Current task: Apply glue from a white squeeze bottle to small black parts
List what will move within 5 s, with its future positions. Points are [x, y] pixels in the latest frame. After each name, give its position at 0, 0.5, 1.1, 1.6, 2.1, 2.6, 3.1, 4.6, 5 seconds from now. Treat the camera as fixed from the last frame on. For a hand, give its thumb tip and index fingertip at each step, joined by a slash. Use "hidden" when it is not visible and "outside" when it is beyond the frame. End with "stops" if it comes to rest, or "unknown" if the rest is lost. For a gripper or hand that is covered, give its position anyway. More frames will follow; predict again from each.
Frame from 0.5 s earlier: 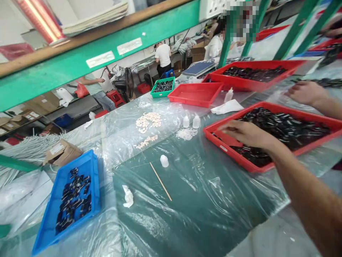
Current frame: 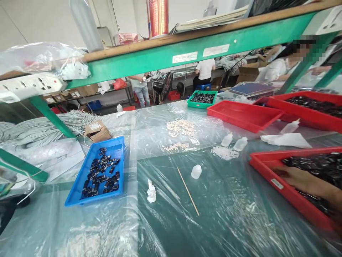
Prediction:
white squeeze glue bottle: [196, 172] [196, 172] [196, 172] [196, 174] [191, 182] [189, 197] [194, 199] [201, 207] [202, 207]
small black part: hidden [228, 187] [168, 199] [171, 202] [169, 200] [167, 198] [170, 202] [177, 203] [178, 204]
right hand: [269, 160]/[262, 166] [235, 195]/[227, 187] [210, 181]/[206, 166] [200, 179]/[198, 169] [194, 187]/[189, 175] [189, 205]/[186, 192] [193, 207]/[188, 195] [198, 217]/[196, 204] [200, 217]/[196, 203]

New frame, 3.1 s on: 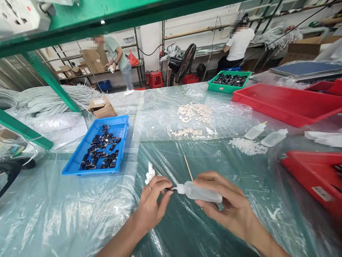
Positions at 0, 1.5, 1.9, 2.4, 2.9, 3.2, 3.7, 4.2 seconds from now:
white squeeze glue bottle: [200, 192] [208, 204] [210, 204] [207, 199] [202, 182] [203, 183] [201, 191] [202, 198]
small black part: [168, 189] [176, 192] [178, 193] [175, 193] [170, 189] [170, 191] stops
left hand: [170, 191]/[172, 186] [176, 193]/[178, 189] [176, 194]/[178, 190] [174, 194]/[178, 191] [166, 189]/[175, 192] [177, 191]/[176, 191] [174, 191]/[173, 190] [177, 193]/[178, 191]
right hand: [197, 201]/[192, 186] [202, 213]/[202, 198] [203, 213]/[202, 197] [203, 207]/[205, 192] [201, 188]/[201, 176] [201, 189]/[202, 176] [195, 199]/[198, 185] [196, 207]/[198, 193]

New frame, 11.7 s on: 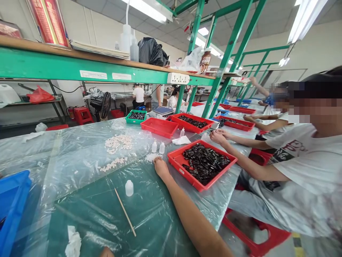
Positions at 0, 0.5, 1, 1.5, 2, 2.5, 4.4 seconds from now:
small black part: hidden hidden hidden [100, 256] outside outside outside
right hand: [153, 163]/[154, 161] [153, 164]/[153, 161] [134, 186]/[134, 190] [109, 248]/[112, 253] [108, 250]/[112, 254] [105, 256]/[109, 255] outside

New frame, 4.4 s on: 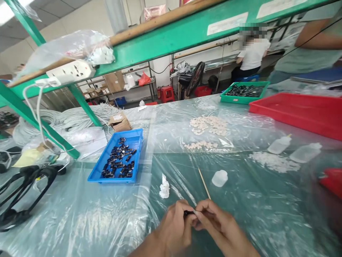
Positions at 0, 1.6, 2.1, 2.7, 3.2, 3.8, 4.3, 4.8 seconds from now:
white squeeze glue bottle: [220, 178] [220, 178] [220, 178] [220, 178] [220, 178] [207, 205] [211, 208] [213, 214]
small black part: [189, 213] [158, 190] hidden hidden hidden hidden hidden hidden
small black part: hidden hidden hidden [255, 198] [180, 195] [182, 202] [186, 204] [189, 207]
left hand: [191, 215]/[194, 214] [164, 184]/[155, 183] [139, 172]/[139, 167] [184, 224]/[181, 197] [182, 203]/[187, 199] [184, 205]/[186, 200] [187, 206]/[190, 202] [189, 208]/[194, 204]
right hand: [197, 216]/[197, 218] [244, 177]/[239, 178] outside [267, 212]/[266, 202] [234, 187]/[235, 171] [208, 214]/[204, 197] [211, 217]/[204, 200] [215, 226]/[210, 207]

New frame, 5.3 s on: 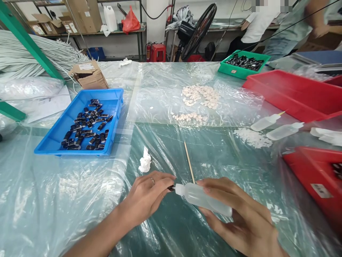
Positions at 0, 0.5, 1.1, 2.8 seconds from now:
white squeeze glue bottle: [204, 198] [204, 202] [211, 182] [202, 204]
left hand: [169, 187]/[175, 185] [170, 187]/[175, 185] [167, 186]/[176, 178] [172, 188]/[172, 188]
right hand: [201, 211]/[203, 193] [200, 213]/[205, 194] [215, 193]/[212, 174] [200, 219]/[206, 202]

